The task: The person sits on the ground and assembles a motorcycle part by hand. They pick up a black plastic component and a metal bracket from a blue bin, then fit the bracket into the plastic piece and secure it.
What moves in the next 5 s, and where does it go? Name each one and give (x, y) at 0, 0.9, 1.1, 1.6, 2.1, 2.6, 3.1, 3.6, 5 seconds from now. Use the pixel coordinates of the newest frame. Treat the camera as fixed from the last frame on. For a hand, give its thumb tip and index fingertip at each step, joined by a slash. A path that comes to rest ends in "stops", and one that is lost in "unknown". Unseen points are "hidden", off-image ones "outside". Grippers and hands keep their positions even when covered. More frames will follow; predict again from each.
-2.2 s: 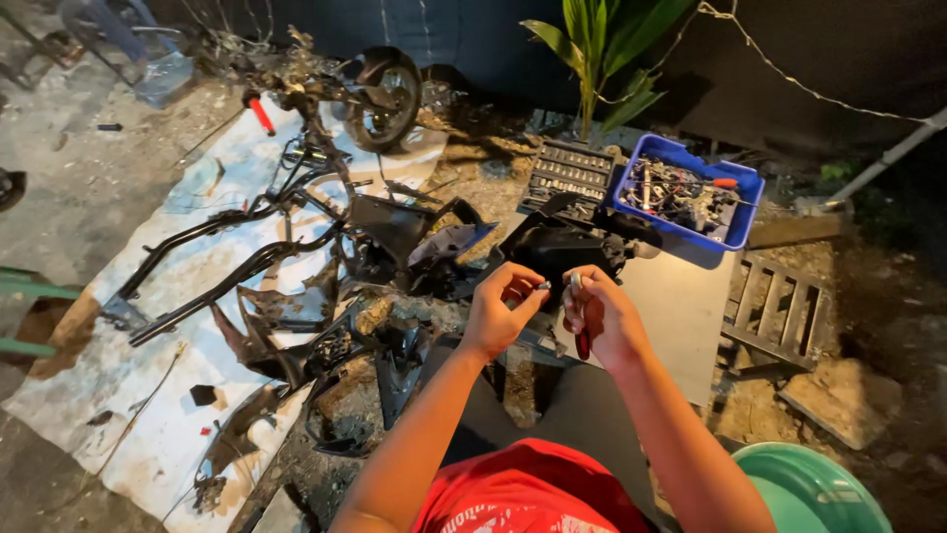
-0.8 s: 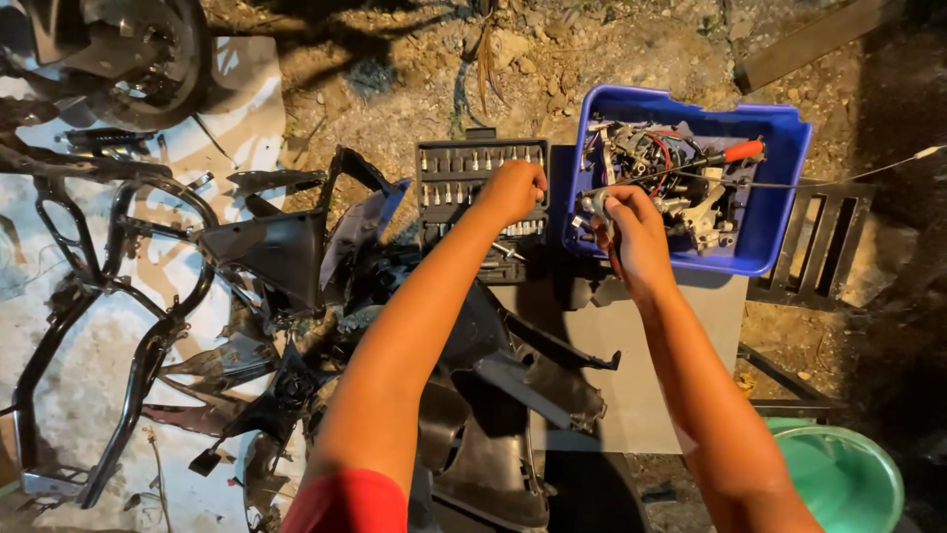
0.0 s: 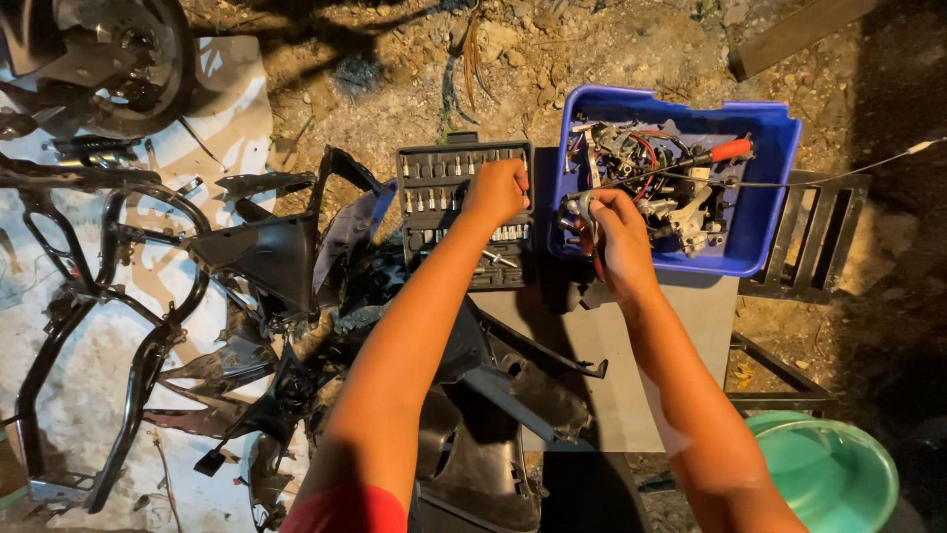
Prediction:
ratchet wrench with dark red handle: (592, 237) (618, 299) (615, 294) (604, 308) stops
silver cast metal mount: (684, 212) (684, 212) (684, 212) (684, 212) (675, 240) (687, 142) (677, 174) stops
orange-handled screwdriver: (710, 155) (710, 155) (710, 155) (710, 155) (677, 166) (640, 107) (650, 150) stops
left hand: (527, 201)/(521, 189) (558, 267)/(553, 252) (566, 265)/(567, 249) (564, 225)/(573, 191) (554, 205)/(555, 202) (541, 177)/(541, 172) (545, 181)/(548, 178) (565, 189)/(574, 174) (536, 221)/(544, 194)
right hand: (595, 202)/(586, 200) (614, 323)/(614, 302) (613, 317)/(607, 295) (647, 261)/(676, 245) (686, 265)/(700, 249) (686, 151)/(705, 140) (639, 263)/(651, 248) (633, 268)/(633, 249) (643, 276)/(642, 259)

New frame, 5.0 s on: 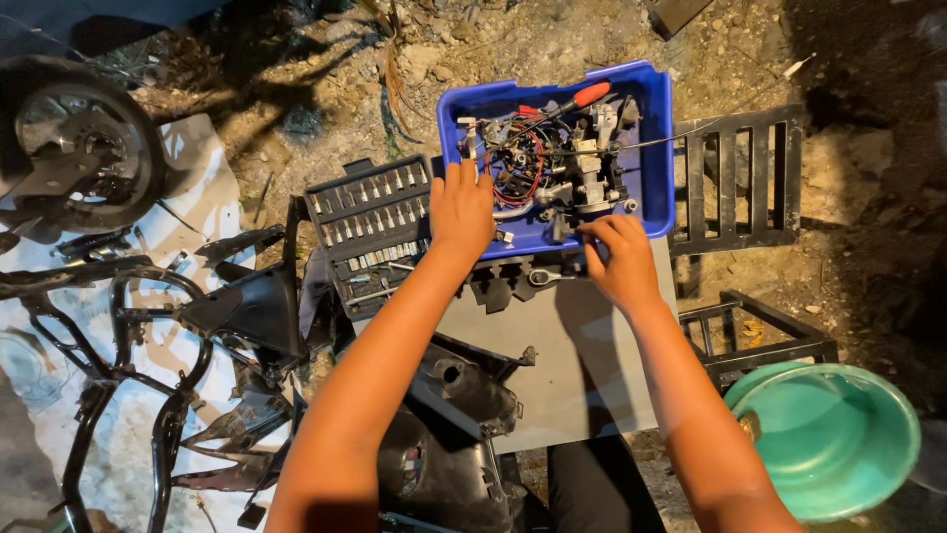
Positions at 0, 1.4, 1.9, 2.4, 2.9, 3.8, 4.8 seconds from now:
left hand: (480, 214)/(480, 187) (548, 229)/(554, 207) (596, 266)/(598, 238) (592, 251)/(625, 218) (551, 209)/(584, 182) (492, 245)/(477, 221) (476, 227)/(474, 219)
right hand: (589, 244)/(582, 227) (606, 247)/(620, 220) (679, 297)/(707, 270) (607, 271)/(619, 219) (572, 286)/(594, 218) (566, 238)/(568, 223) (535, 177)/(525, 160)

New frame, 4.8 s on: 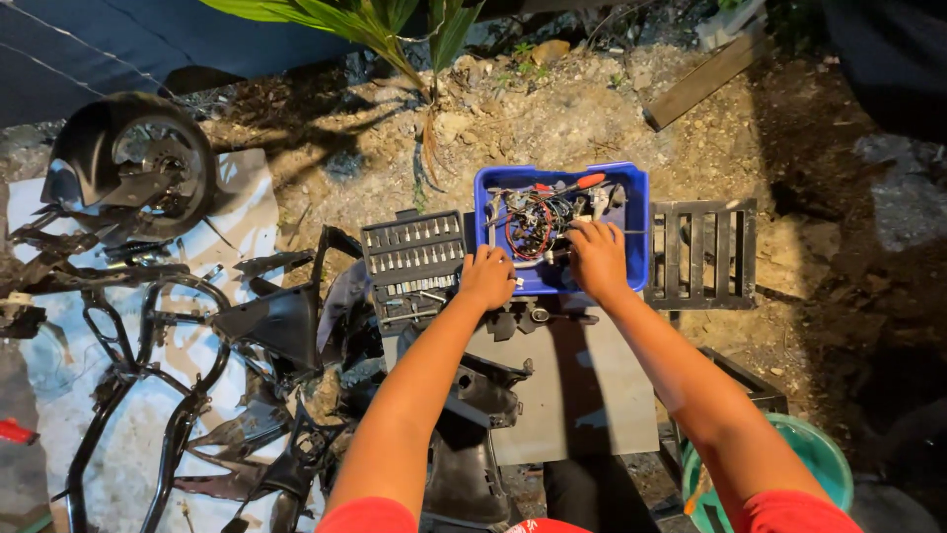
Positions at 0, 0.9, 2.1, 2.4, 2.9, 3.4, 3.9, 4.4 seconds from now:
black slotted plastic cover: (511, 318) (511, 318) (511, 318) (511, 318) (511, 318) (511, 318) (512, 321) (540, 315)
small shiny metal bracket: hidden hidden (507, 307) (517, 316) (470, 317) (438, 337) (427, 351) (412, 408)
left hand: (512, 285)/(511, 277) (469, 270)/(471, 260) (495, 296)/(502, 294) (511, 323)/(514, 315) (461, 317)/(471, 328) (437, 343)/(441, 343) (429, 357)/(434, 355) (414, 419)/(418, 416)
right hand: (575, 249)/(568, 233) (538, 296)/(534, 276) (523, 305)/(524, 304) (522, 321)/(526, 314) (524, 316)/(525, 305) (523, 345)/(519, 334) (522, 351)/(514, 336) (553, 357)/(544, 340)

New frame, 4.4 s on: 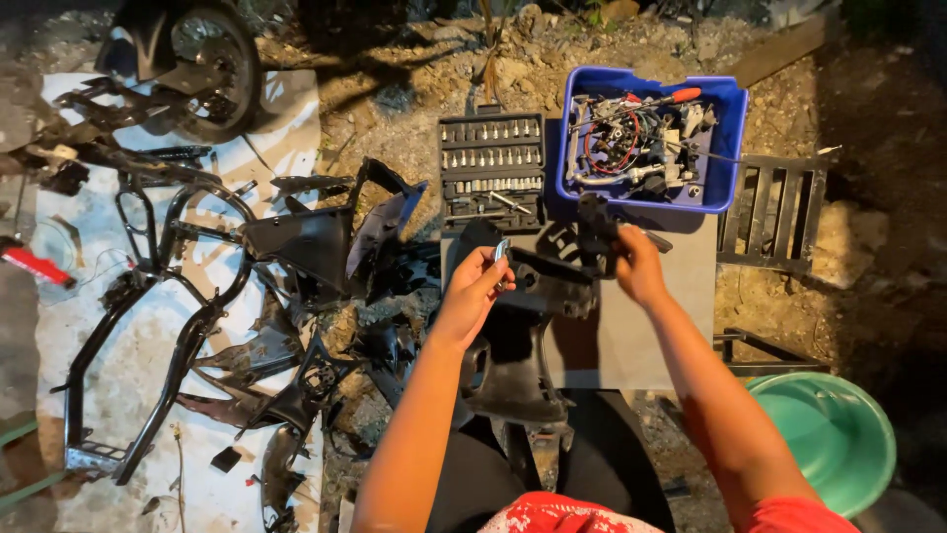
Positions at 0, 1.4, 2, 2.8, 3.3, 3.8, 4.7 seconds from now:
black slotted plastic cover: (595, 234) (530, 438) (527, 463) (509, 508) (507, 523) (512, 502) (525, 441)
small shiny metal bracket: (500, 252) outside outside outside outside outside outside
left hand: (502, 261)/(504, 262) outside outside outside outside outside outside
right hand: (618, 256)/(612, 236) (550, 466)/(525, 442) (561, 492)/(526, 478) outside/(546, 511) outside outside/(542, 528) (577, 443)/(568, 435)

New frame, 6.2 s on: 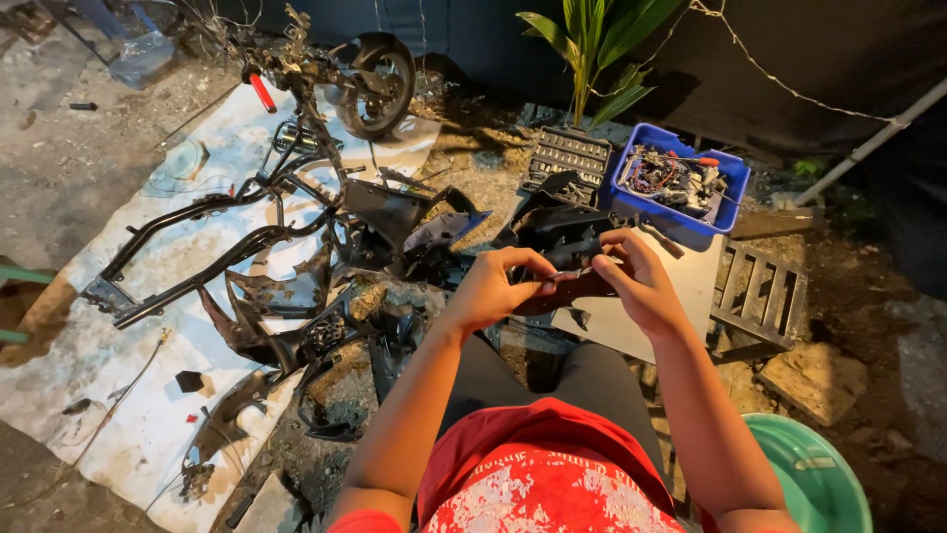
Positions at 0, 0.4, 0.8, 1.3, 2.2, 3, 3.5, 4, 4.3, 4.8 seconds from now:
black slotted plastic cover: (568, 286) (563, 291) (564, 292) (567, 301) (563, 269) (551, 265) (559, 261) (562, 261) (557, 261) (550, 261)
left hand: (547, 289)/(550, 276) (556, 284)/(555, 266) (555, 275)/(560, 261) (567, 279)/(562, 260) (564, 279)/(561, 251) (561, 287)/(560, 265) (573, 288)/(574, 266) (567, 286)/(574, 275) (564, 283)/(561, 270) (567, 282)/(557, 264)
right hand: (599, 258)/(599, 249) (597, 264)/(598, 251) (599, 262)/(599, 250) (610, 258)/(606, 248) (593, 255)/(592, 243) (573, 278)/(573, 280) (587, 275)/(585, 269) (586, 275)/(585, 269) (582, 276)/(583, 269) (577, 280)/(577, 270)

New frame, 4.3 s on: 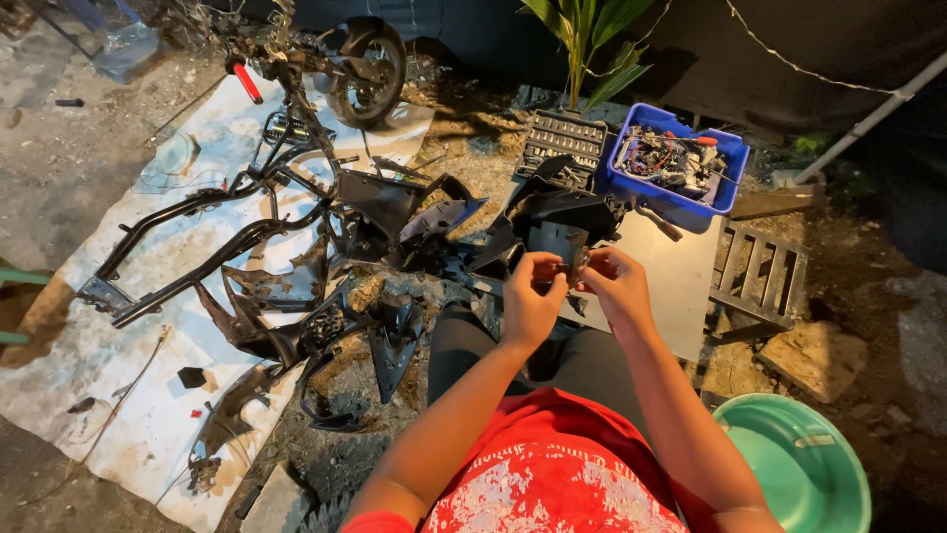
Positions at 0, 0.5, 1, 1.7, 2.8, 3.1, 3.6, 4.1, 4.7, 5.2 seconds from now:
black slotted plastic cover: (555, 252) (548, 252) (545, 261) (528, 259) (524, 268) (523, 269) (550, 266) (635, 252) (806, 273) (877, 368)
small shiny metal bracket: (580, 265) (576, 262) (588, 260) (609, 259) (592, 268) (594, 268) (601, 265) (680, 259) (856, 297) (899, 408)
left hand: (562, 274)/(559, 262) (565, 273)/(554, 255) (553, 265)/(548, 255) (512, 256)/(516, 244) (488, 253)/(504, 237) (496, 253)/(509, 237) (525, 251)/(536, 238) (620, 234)/(631, 225) (803, 251)/(820, 248) (877, 360)/(893, 356)
right hand: (581, 266)/(582, 259) (576, 270)/(576, 260) (590, 259)/(592, 248) (614, 259)/(617, 249) (595, 272)/(597, 260) (597, 271)/(600, 261) (603, 269)/(608, 259) (681, 261)/(694, 252) (855, 301)/(882, 302) (888, 411)/(913, 416)

